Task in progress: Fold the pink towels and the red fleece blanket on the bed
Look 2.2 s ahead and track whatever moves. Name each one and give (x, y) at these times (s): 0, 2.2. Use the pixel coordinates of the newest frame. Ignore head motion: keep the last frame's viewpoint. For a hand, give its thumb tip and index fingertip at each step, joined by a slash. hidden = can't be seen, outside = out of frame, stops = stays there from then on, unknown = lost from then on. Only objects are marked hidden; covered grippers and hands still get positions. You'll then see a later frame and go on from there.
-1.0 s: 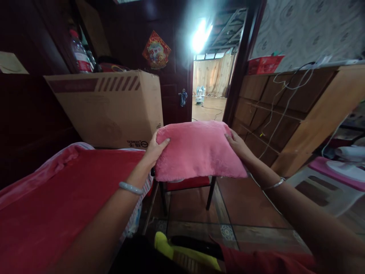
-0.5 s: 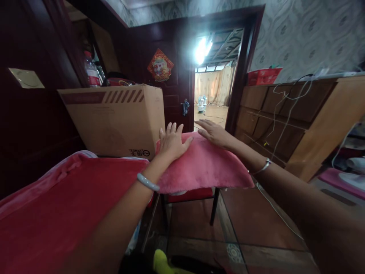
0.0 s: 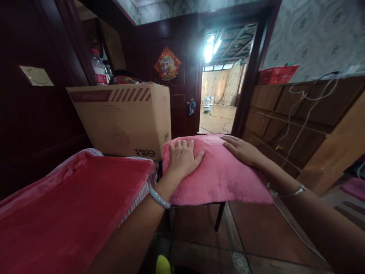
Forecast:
folded pink towel: (216, 170) (179, 203)
right hand: (222, 142)/(218, 139) (144, 268)/(136, 251)

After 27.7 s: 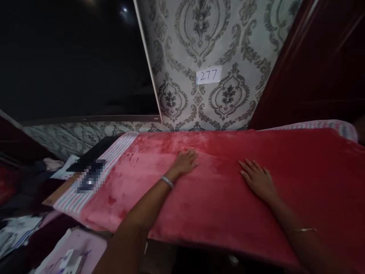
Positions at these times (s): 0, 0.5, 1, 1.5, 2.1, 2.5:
left hand: (199, 163)/(199, 155) (141, 153)/(138, 149) (149, 147)/(145, 141) (209, 158)/(211, 150) (144, 140)/(141, 137) (144, 136)/(141, 132)

